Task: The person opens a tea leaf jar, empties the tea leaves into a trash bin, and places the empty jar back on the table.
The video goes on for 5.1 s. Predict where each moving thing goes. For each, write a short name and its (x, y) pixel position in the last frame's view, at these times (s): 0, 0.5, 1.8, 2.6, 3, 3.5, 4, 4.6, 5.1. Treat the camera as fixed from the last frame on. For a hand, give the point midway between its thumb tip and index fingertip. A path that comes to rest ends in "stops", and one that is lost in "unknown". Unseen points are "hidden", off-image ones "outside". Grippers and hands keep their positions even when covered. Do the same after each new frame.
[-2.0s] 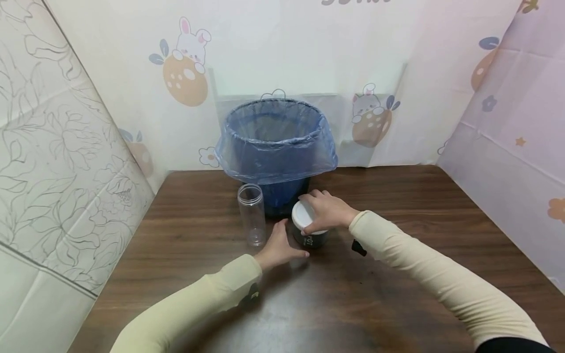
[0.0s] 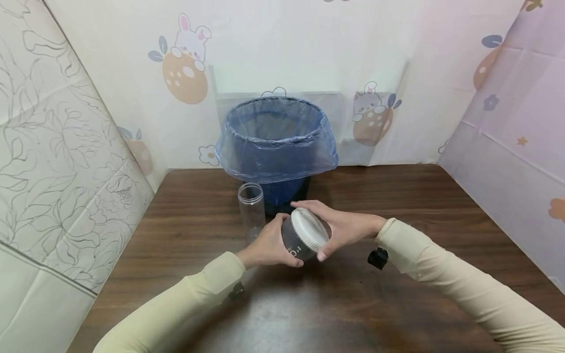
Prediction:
white jar lid: (310, 229) (308, 230) (308, 237) (309, 239) (309, 239) (308, 239) (309, 239) (320, 231) (335, 212)
right hand: (313, 229) (313, 221) (312, 240) (314, 240) (315, 220) (313, 235) (312, 231) (323, 229) (337, 208)

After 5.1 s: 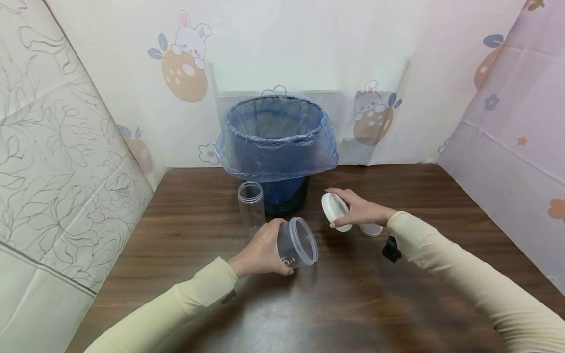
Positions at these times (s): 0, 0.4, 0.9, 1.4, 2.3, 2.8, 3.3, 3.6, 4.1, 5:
clear plastic tea jar: (297, 243) (295, 244) (296, 243) (296, 243) (292, 243) (284, 238) (282, 220) (277, 203) (268, 171) (262, 107)
dark tea leaves: (288, 249) (287, 250) (286, 249) (287, 249) (283, 250) (274, 245) (270, 228) (266, 212) (256, 183) (253, 116)
left hand: (299, 248) (298, 249) (298, 248) (298, 248) (294, 248) (286, 245) (283, 227) (278, 210) (270, 177) (263, 109)
right hand: (337, 207) (341, 202) (337, 209) (336, 211) (339, 210) (346, 183) (352, 149) (353, 136) (345, 109) (328, 99)

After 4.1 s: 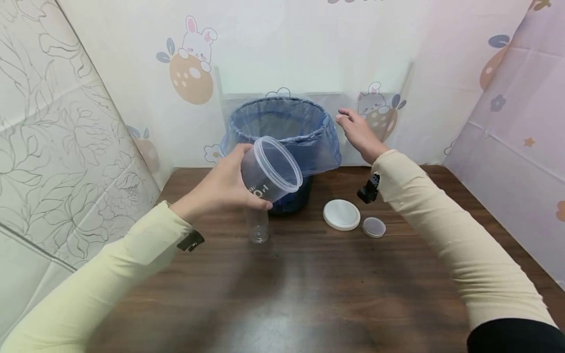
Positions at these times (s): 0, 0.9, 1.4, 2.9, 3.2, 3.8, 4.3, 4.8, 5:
clear plastic tea jar: (270, 171) (265, 108) (262, 100) (265, 107) stops
dark tea leaves: (258, 182) (255, 117) (254, 109) (259, 114) (260, 115) (266, 119) (268, 121) (270, 122) (275, 123)
left hand: (271, 176) (265, 110) (263, 100) (266, 105) stops
right hand: (347, 110) (330, 100) (330, 107) stops

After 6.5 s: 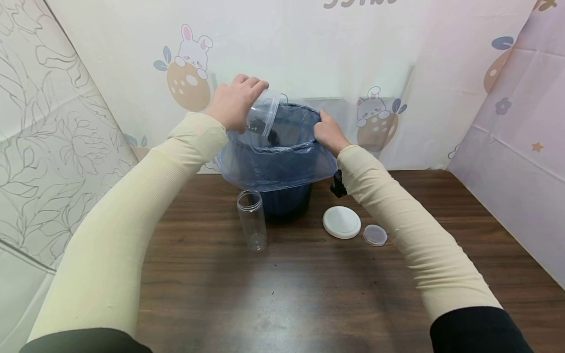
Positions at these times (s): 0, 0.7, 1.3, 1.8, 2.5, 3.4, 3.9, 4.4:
clear plastic tea jar: (262, 114) (264, 114) (264, 122) (262, 115) (278, 107) (300, 119) (309, 146) (309, 170)
left hand: (261, 102) (267, 97) (270, 109) (262, 103) (280, 106) (299, 106) (309, 139) (310, 170)
right hand: (329, 115) (330, 115) (330, 115) (330, 113) (313, 109) (323, 115) (330, 145) (331, 169)

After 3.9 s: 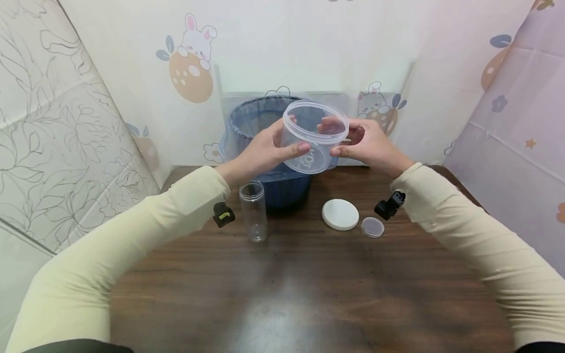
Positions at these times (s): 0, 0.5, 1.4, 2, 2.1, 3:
clear plastic tea jar: (313, 137) (312, 162) (311, 210) (308, 217) (306, 217) (303, 220)
left hand: (312, 130) (312, 161) (313, 213) (312, 220) (311, 221) (308, 225)
right hand: (333, 137) (333, 160) (331, 209) (328, 215) (326, 215) (322, 220)

